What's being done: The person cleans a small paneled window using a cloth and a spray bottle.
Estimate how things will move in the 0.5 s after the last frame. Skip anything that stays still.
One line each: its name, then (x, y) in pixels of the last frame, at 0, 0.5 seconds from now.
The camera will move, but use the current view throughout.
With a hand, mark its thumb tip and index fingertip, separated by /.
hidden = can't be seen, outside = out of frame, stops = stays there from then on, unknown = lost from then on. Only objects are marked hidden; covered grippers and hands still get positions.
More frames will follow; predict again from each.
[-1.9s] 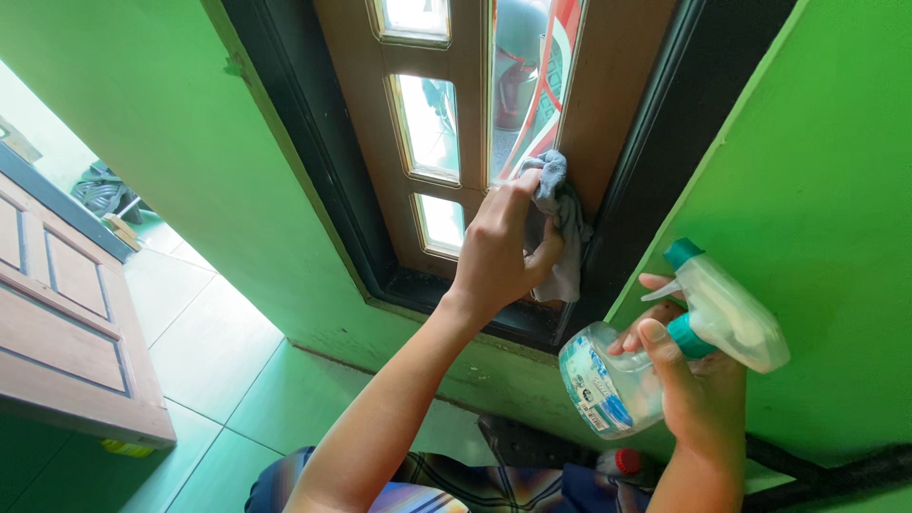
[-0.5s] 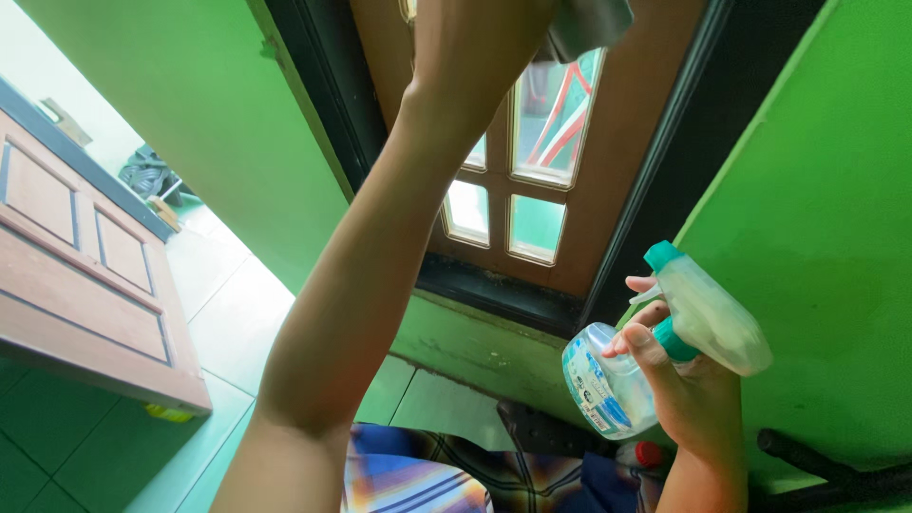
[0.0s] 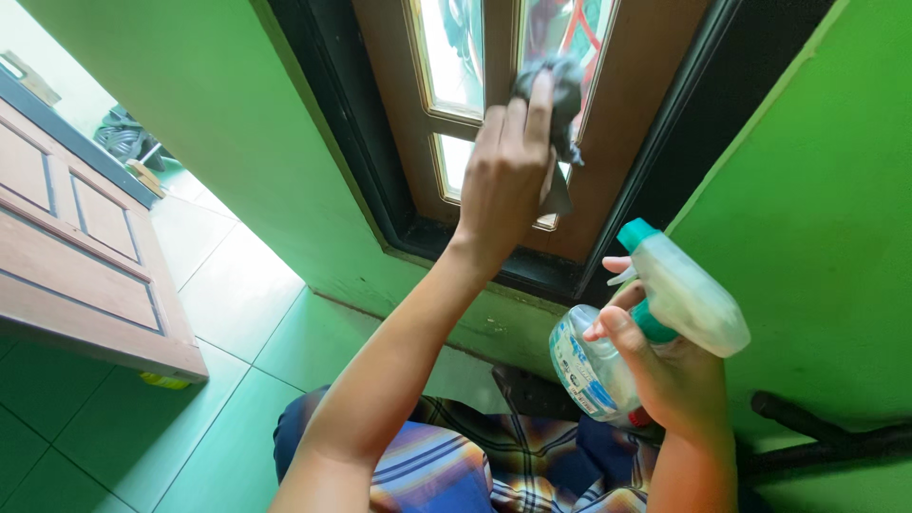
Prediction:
gray cleaning cloth: (559, 107) (605, 25)
clear spray bottle with teal nozzle: (638, 331) (620, 334)
left hand: (536, 134)/(545, 62) outside

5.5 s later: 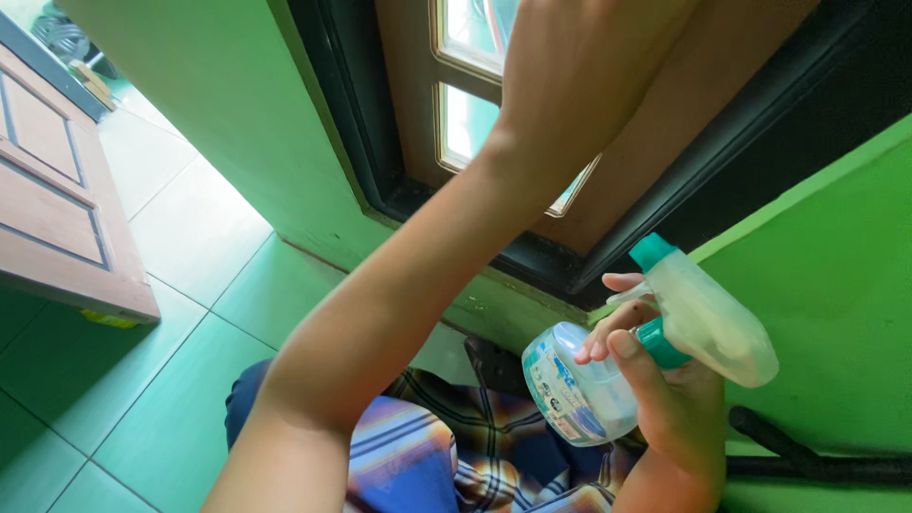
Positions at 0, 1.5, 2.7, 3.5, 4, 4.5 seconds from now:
gray cleaning cloth: hidden (385, 258) outside outside outside outside
clear spray bottle with teal nozzle: (641, 349) (535, 63) (669, 252) (655, 235) (645, 237) (657, 240)
left hand: (646, 8)/(651, 15) (370, 244)/(374, 225) outside unknown
right hand: (613, 331)/(620, 282) outside (620, 204)/(649, 126) (615, 194)/(641, 135) (607, 205)/(636, 140) (617, 204)/(644, 150)

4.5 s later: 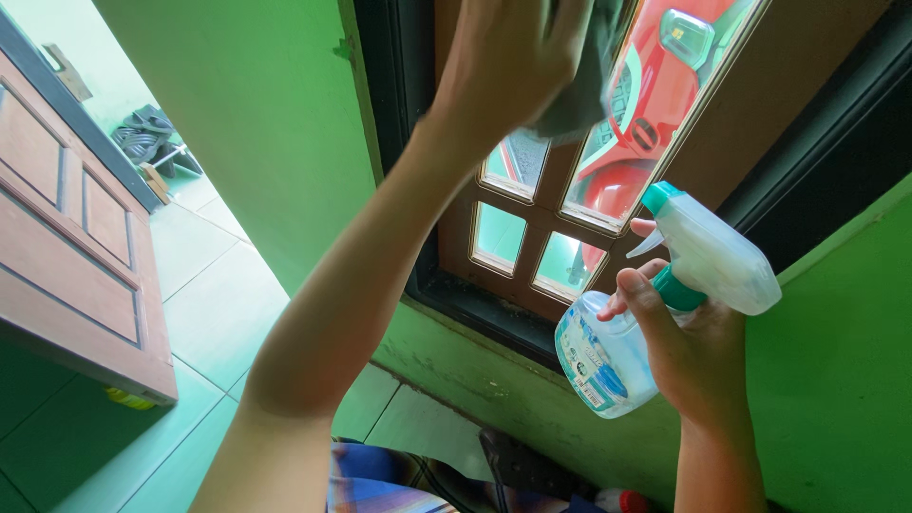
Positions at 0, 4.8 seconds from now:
clear spray bottle with teal nozzle: (657, 304) (633, 341)
right hand: (622, 274)/(640, 234) (604, 310)/(612, 264)

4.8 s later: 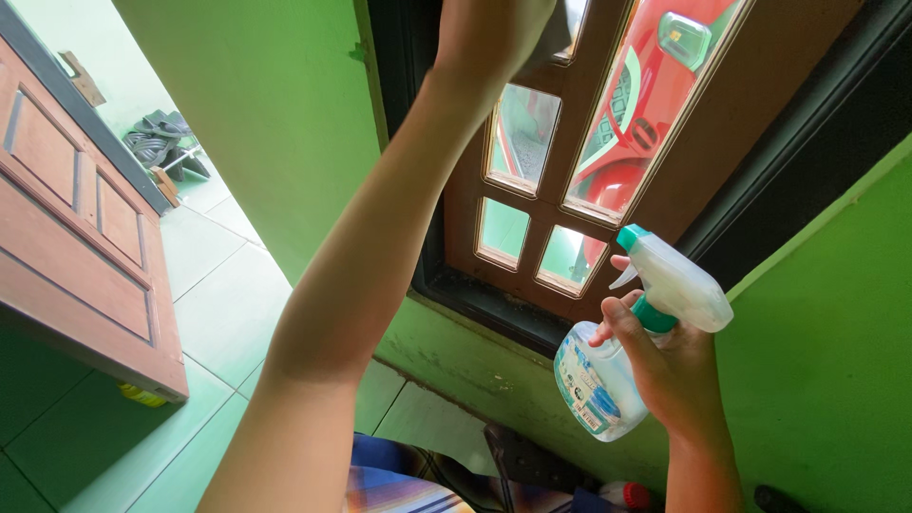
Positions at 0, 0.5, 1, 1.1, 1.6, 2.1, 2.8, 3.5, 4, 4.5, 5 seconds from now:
gray cleaning cloth: hidden (579, 40) (585, 19) (583, 59) (448, 270) (416, 308) (421, 307) (421, 309) (422, 306) (415, 305) (413, 302)
clear spray bottle with teal nozzle: (636, 335) (634, 340) (628, 344) (630, 348) (613, 370) (569, 366) (558, 374) (568, 375) (558, 384) (517, 293) (514, 260)
right hand: (608, 305)/(616, 262) (606, 315)/(617, 268) (601, 314)/(609, 275) (605, 317)/(614, 275) (593, 342)/(599, 306) (554, 350)/(557, 322) (545, 359)/(548, 331) (555, 360)/(557, 330) (544, 370)/(548, 339) (495, 273)/(514, 239) (492, 236)/(505, 213)

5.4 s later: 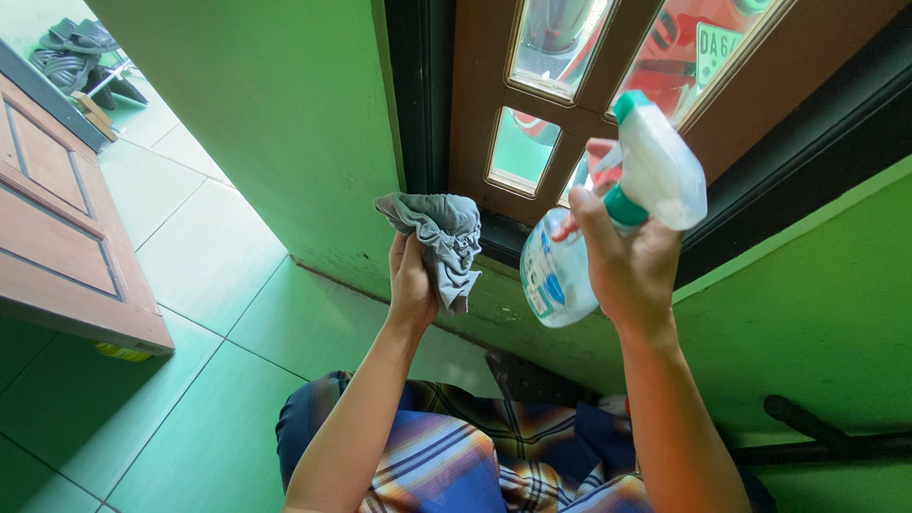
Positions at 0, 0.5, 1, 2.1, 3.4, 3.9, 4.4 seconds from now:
gray cleaning cloth: (445, 239) (575, 105) (568, 109) (630, 35) (569, 103) (568, 100) (575, 107)
clear spray bottle with teal nozzle: (606, 217) (668, 298) (675, 291) (664, 284) (660, 291) (657, 290) (647, 295)
left hand: (421, 227)/(431, 220) (567, 137)/(560, 82) (568, 151)/(573, 87) (600, 44)/outside (560, 140)/(575, 77) (557, 136)/(570, 73) (564, 140)/(577, 77)
right hand: (579, 193)/(597, 148) (643, 268)/(664, 223) (646, 264)/(664, 217) (635, 261)/(650, 213) (631, 267)/(643, 223) (625, 270)/(640, 221) (611, 274)/(625, 224)

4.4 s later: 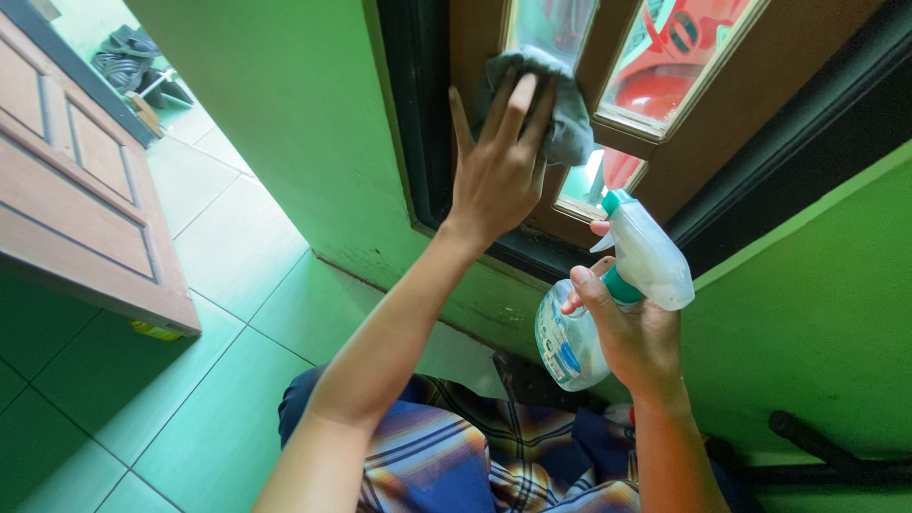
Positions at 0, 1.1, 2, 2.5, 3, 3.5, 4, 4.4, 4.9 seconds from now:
gray cleaning cloth: (553, 108) (564, 65) (559, 94) (565, 85) (573, 73) (575, 70) (571, 86) (552, 116) (438, 232)
clear spray bottle with teal nozzle: (610, 295) (607, 290) (615, 293) (624, 292) (625, 293) (622, 294) (613, 297) (607, 303) (622, 320)
left hand: (545, 141)/(553, 79) (545, 95)/(550, 24) (553, 129)/(555, 58) (553, 114)/(554, 39) (561, 93)/(565, 25) (557, 95)/(562, 19) (561, 100)/(559, 32) (539, 129)/(545, 79) (417, 213)/(443, 210)
right hand: (575, 272)/(592, 224) (573, 265)/(592, 218) (579, 271)/(596, 221) (587, 269)/(606, 217) (588, 269)/(606, 217) (587, 269)/(605, 217) (580, 273)/(597, 223) (576, 281)/(591, 236) (597, 298)/(608, 261)

